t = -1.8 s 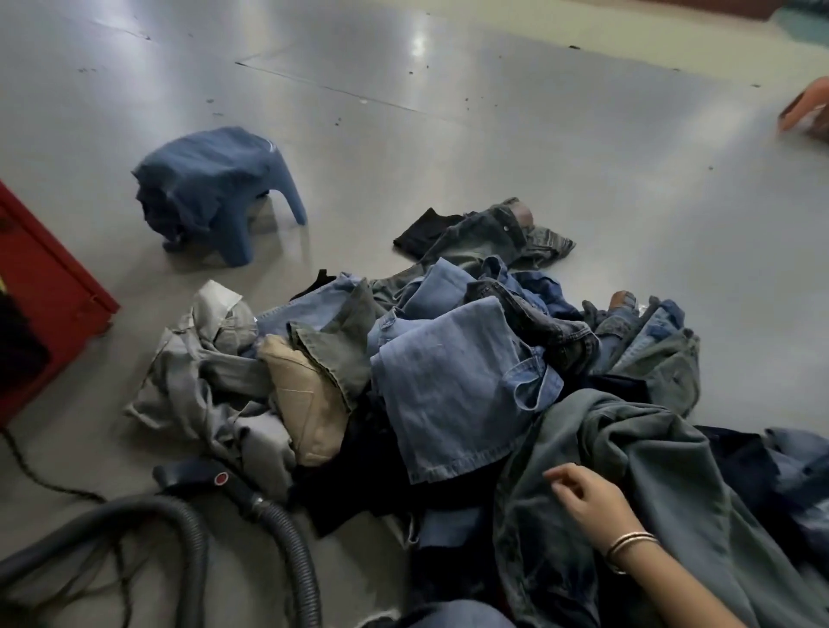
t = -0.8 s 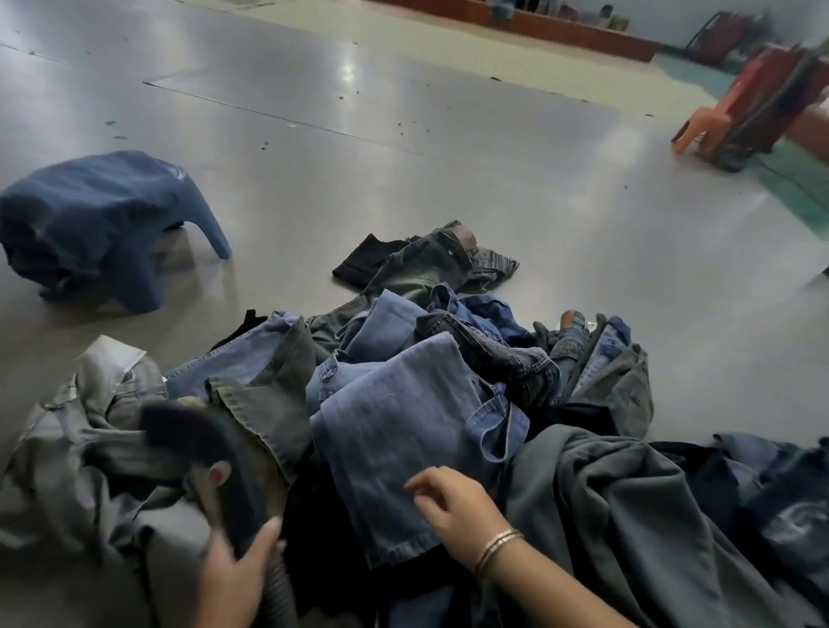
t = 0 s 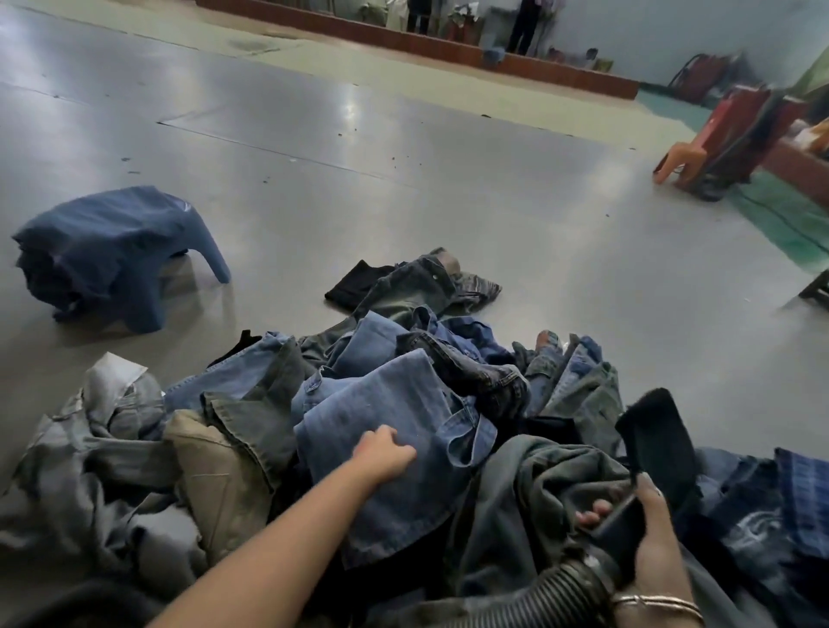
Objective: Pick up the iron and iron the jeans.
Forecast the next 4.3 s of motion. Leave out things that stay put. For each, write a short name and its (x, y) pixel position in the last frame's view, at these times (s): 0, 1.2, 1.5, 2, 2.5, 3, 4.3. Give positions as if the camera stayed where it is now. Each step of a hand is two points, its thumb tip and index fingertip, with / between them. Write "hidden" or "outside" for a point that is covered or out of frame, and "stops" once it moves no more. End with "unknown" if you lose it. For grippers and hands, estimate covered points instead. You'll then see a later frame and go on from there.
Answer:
black handheld iron head with red button and hose: (654, 473) (608, 459) (598, 456) (605, 438) (755, 409) (589, 439) (670, 443)
light blue jeans: (389, 447) (438, 523) (457, 552) stops
light blue denim overalls with white flowers: (324, 392) (324, 392) (362, 419) (383, 392) (431, 368) (427, 470) (413, 422)
right hand: (635, 466)/(611, 486) (592, 459)/(572, 488) (580, 464)/(565, 494) (585, 448)/(567, 477) (709, 428)/(645, 441) (563, 439)/(566, 467) (633, 449)/(623, 481)

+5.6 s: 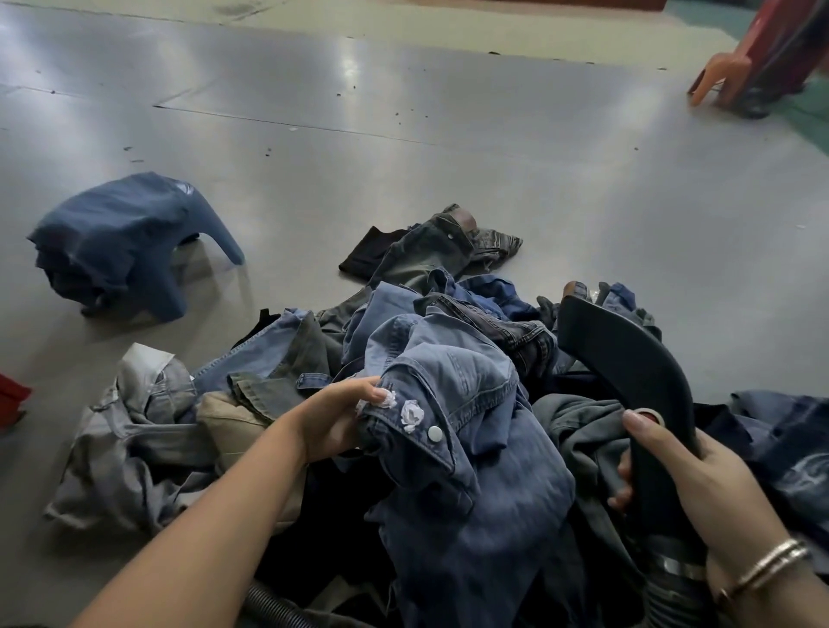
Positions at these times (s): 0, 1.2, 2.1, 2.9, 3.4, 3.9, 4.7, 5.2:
black handheld iron head with red button and hose: (648, 408) (649, 408) (625, 396) (634, 403) (728, 397) (725, 398) (638, 400) (706, 391)
light blue denim overalls with white flowers: (434, 401) (422, 410) (391, 413) (406, 439) (390, 410) (361, 357) (369, 346) (369, 346)
dark studded jeans with butterfly pockets: (330, 531) (330, 531) (330, 531) (330, 531) (330, 531) (330, 531) (431, 409) (506, 243)
left hand: (389, 402)/(417, 394) (382, 418)/(395, 391) (427, 448)/(414, 399) (444, 456)/(406, 431) unknown
right hand: (626, 423)/(621, 440) (625, 423)/(621, 438) (598, 421)/(601, 438) (613, 422)/(613, 437) (691, 406)/(681, 437) (697, 414)/(682, 439) (607, 418)/(616, 439) (676, 406)/(667, 430)

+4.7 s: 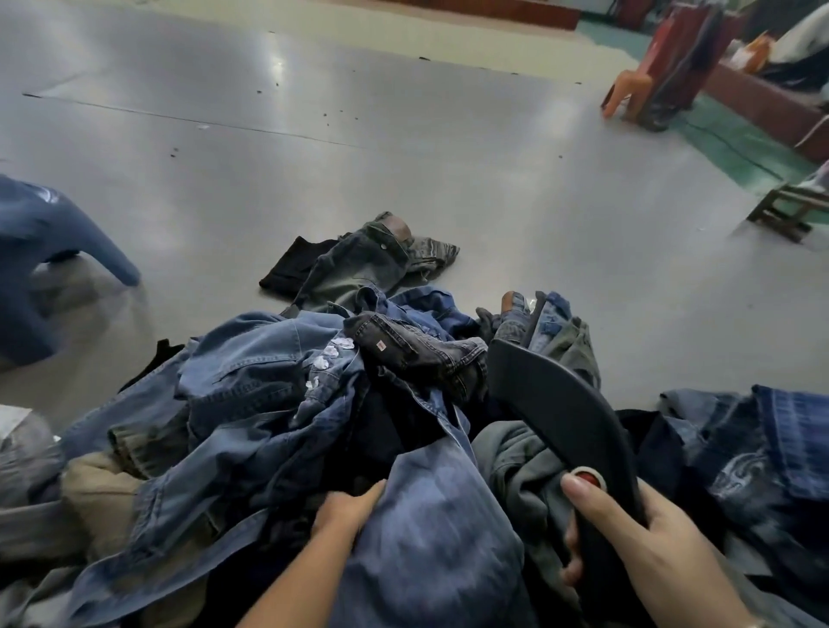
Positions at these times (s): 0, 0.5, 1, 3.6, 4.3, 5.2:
black handheld iron head with red button and hose: (589, 460) (669, 459) (661, 473) hidden (630, 459) outside
dark studded jeans with butterfly pockets: (356, 466) (292, 395) (387, 475) hidden (281, 461) (194, 500)
gray-green jeans: (521, 486) (521, 486) (521, 486) (521, 486) (521, 486) (585, 447)
left hand: (386, 480)/(341, 496) (334, 42)/(352, 75) (346, 536)/(335, 484) unknown
right hand: (556, 485)/(568, 510) (639, 487)/(626, 504) (641, 516)/(613, 519) unknown

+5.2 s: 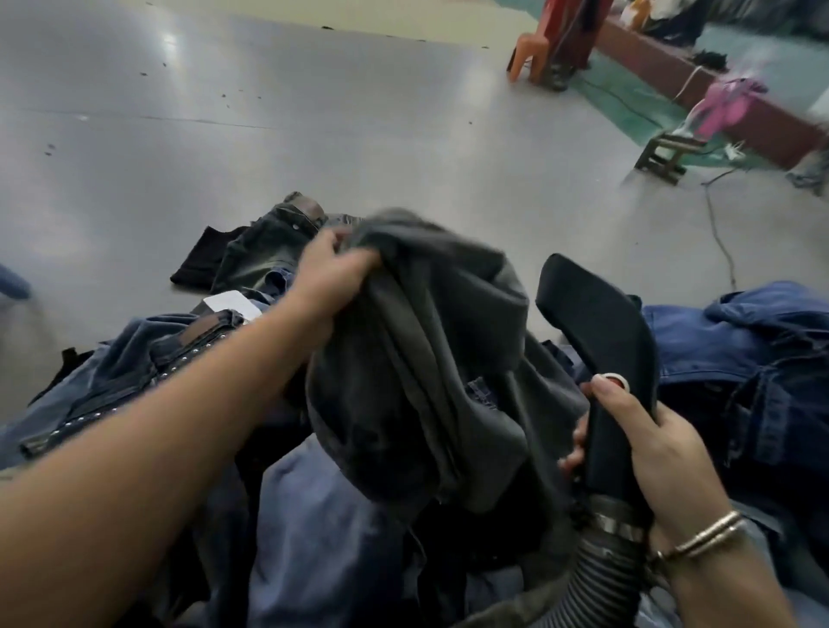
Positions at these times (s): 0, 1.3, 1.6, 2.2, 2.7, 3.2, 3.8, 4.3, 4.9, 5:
black handheld iron head with red button and hose: (618, 369) (547, 357) (562, 359) (517, 360) (506, 369) (518, 365) (481, 318) (454, 339) (518, 347) (511, 349)
gray-green jeans: (427, 363) (265, 312) (305, 321) (291, 372) (258, 419) (259, 402) (221, 408) (299, 412) (341, 438) (332, 433)
left hand: (382, 250)/(370, 238) (213, 226)/(229, 222) (116, 307)/(140, 292) (285, 388)/(296, 356) (311, 502)/(300, 491) (308, 467)/(331, 463) (232, 348)/(285, 366) (329, 389)/(381, 424) (298, 546)/(327, 522) (304, 488)/(313, 485)
right hand: (595, 387)/(575, 400) (523, 385)/(523, 396) (539, 380)/(531, 397) (500, 392)/(501, 402) (484, 391)/(492, 406) (497, 380)/(501, 382) (447, 362)/(447, 358) (410, 395)/(416, 370) (490, 394)/(491, 363) (484, 403)/(477, 374)

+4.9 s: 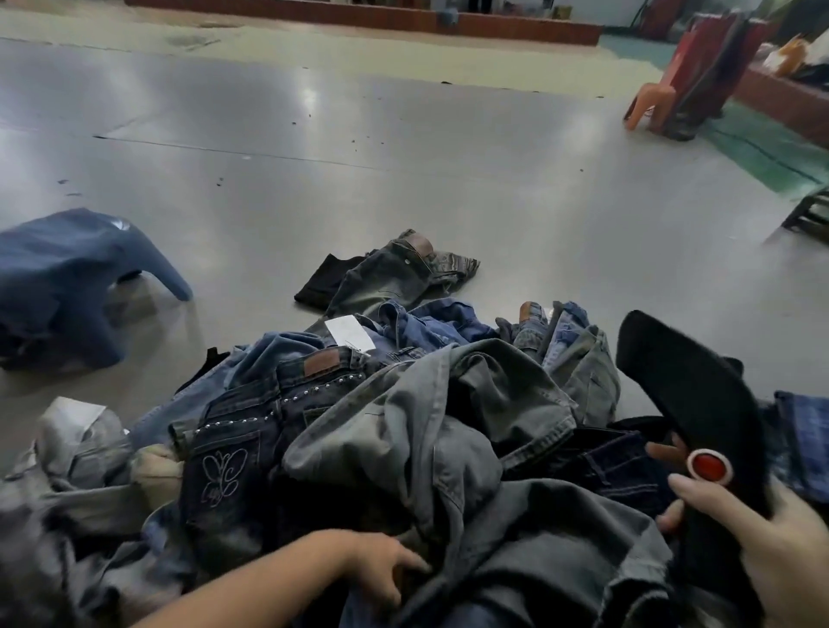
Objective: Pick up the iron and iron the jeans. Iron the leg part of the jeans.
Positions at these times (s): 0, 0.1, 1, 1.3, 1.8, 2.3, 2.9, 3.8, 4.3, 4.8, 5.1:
black handheld iron head with red button and hose: (710, 440) (703, 442) (747, 443) (711, 448) (694, 458) (695, 452) (675, 456) (660, 459) (691, 454) (798, 458) (694, 464)
gray-green jeans: (447, 486) (443, 479) (436, 439) (433, 471) (418, 488) (421, 488) (407, 488) (410, 490) (422, 496) (431, 464) (453, 522)
left hand: (396, 593)/(422, 573) (410, 532)/(415, 529) (268, 348)/(279, 341) (448, 502)/(431, 450) (396, 595)/(391, 584) (436, 574)/(454, 552) (454, 542)/(405, 497) (427, 526)/(477, 495) (422, 518)/(430, 504) (422, 308)/(389, 313) (421, 475)/(413, 452)
right hand: (679, 493)/(659, 448) (669, 500)/(646, 460) (689, 479)/(684, 469) (658, 475)/(655, 466) (644, 481)/(652, 479) (641, 477)/(656, 476) (627, 478)/(643, 478) (620, 479)/(635, 468) (664, 463)/(670, 473) (753, 477)/(761, 497) (654, 484)/(674, 496)

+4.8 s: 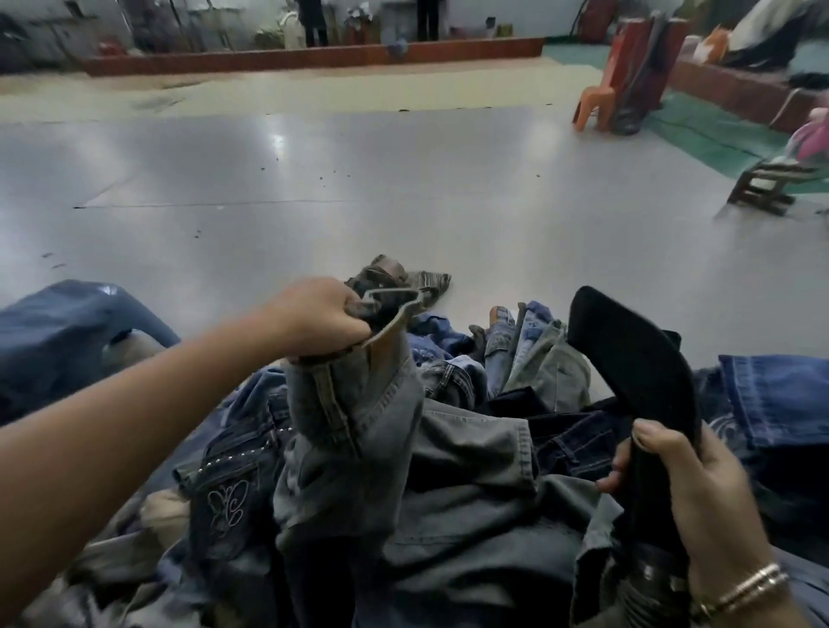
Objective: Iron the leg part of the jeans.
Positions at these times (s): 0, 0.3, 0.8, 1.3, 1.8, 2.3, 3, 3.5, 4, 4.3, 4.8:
black handheld iron head with red button and hose: (654, 401) (585, 419) (477, 437) (451, 444) (469, 454) (476, 466) (492, 407) (506, 381) (474, 468) (504, 417) (517, 439)
gray-green jeans: (389, 453) (419, 502) (384, 497) (370, 501) (382, 510) (389, 504) (411, 503) (399, 502) (405, 504) (405, 500) (409, 495)
left hand: (367, 328)/(340, 336) (388, 467)/(380, 449) (380, 443)/(385, 442) (397, 479)/(416, 430) (412, 503)/(434, 433) (385, 477)/(407, 409) (416, 488)/(430, 415) (453, 504)/(428, 528) (408, 442)/(423, 416) (417, 465)/(431, 422) (396, 456)/(402, 403)
right hand: (629, 422)/(632, 436) (559, 440)/(573, 446) (455, 464)/(472, 460) (448, 447)/(446, 458) (464, 462)/(466, 475) (470, 471)/(476, 487) (484, 422)/(482, 420) (500, 377)/(500, 400) (472, 482)/(467, 477) (494, 412)/(496, 441) (510, 445)/(513, 472)

